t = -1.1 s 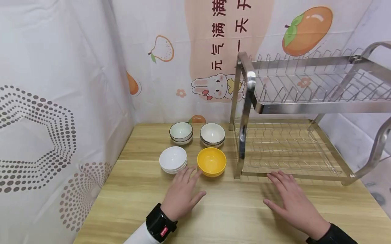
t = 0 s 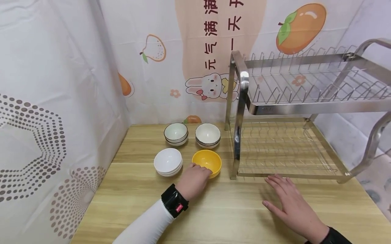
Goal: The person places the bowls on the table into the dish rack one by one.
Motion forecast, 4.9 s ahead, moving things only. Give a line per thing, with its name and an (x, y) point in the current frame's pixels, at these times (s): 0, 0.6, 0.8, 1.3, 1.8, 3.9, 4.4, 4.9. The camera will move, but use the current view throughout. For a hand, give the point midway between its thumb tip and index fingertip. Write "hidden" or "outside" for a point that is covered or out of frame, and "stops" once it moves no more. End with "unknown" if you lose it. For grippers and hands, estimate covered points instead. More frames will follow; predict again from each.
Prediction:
yellow bowl: (206, 162) (213, 169) (224, 178) (239, 184) (243, 185) (305, 129) stops
left hand: (213, 177) (215, 188) (224, 198) (239, 205) (242, 208) (277, 207) (274, 204) (261, 200)
right hand: (269, 192) (262, 195) (256, 195) (252, 207) (255, 210) (318, 131) unknown

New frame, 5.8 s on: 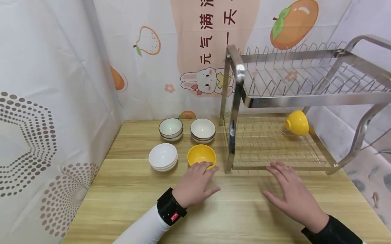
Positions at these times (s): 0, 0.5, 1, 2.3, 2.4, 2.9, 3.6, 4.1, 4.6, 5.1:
yellow bowl: (202, 155) (202, 157) (202, 157) (231, 183) (235, 184) (238, 186) (262, 162) (282, 131) (280, 124) (278, 123)
left hand: (223, 179) (210, 175) (209, 173) (233, 204) (236, 207) (241, 208) (258, 191) (266, 203) stops
right hand: (270, 182) (268, 185) (267, 187) (250, 202) (251, 206) (254, 207) (278, 176) (295, 137) (291, 128) (290, 129)

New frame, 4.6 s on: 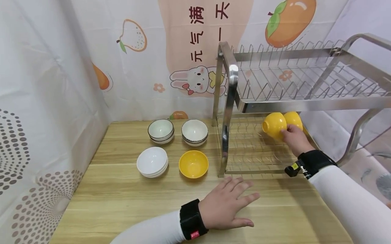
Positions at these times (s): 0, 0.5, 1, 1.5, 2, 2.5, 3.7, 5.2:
yellow bowl: (194, 165) (194, 165) (194, 165) (194, 165) (194, 165) (194, 165) (195, 168) (237, 198)
left hand: (261, 212) (261, 211) (253, 204) (231, 192) (218, 189) (209, 182) (202, 184) (237, 221)
right hand: (286, 129) (284, 130) (285, 131) (277, 155) (268, 185) (264, 193) (266, 196) (254, 225)

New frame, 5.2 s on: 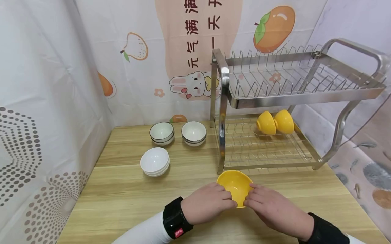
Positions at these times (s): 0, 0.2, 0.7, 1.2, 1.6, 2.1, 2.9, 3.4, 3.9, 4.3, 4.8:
yellow bowl: (235, 187) (235, 182) (256, 148) (254, 130) (252, 125) (249, 125) stops
left hand: (235, 210) (236, 203) (248, 197) (252, 201) (252, 201) (251, 202) (246, 200) (239, 194) (218, 183) (216, 178) (209, 155)
right hand: (250, 210) (252, 203) (269, 157) (267, 134) (263, 129) (260, 128) (258, 131) (265, 131) (262, 166) (260, 180) (261, 187)

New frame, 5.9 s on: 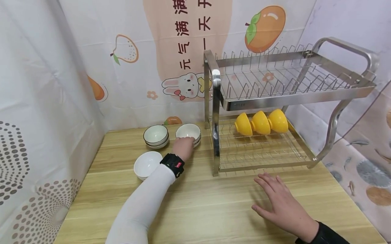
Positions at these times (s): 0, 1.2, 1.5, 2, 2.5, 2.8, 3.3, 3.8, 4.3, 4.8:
white bowl with dark rim: (188, 133) (186, 131) (183, 139) (193, 175) (220, 195) (226, 199) (229, 199) (230, 191) (242, 150) (231, 132)
left hand: (197, 145) (193, 142) (190, 152) (194, 192) (217, 212) (225, 216) (228, 215) (231, 201) (238, 197) (243, 198)
right hand: (258, 194) (258, 196) (255, 197) (245, 200) (237, 208) (239, 219) (241, 220) (241, 209) (250, 156) (239, 133)

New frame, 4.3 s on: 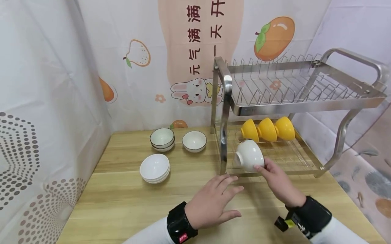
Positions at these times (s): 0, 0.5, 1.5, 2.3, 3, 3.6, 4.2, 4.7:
white bowl with dark rim: (250, 156) (239, 137) (234, 131) stops
left hand: (246, 203) (251, 205) (244, 203) (240, 201) (220, 188) (216, 182) (207, 150) (204, 149)
right hand: (258, 162) (245, 139) (240, 131) (242, 131) (259, 175) (262, 189) (273, 199) (274, 199)

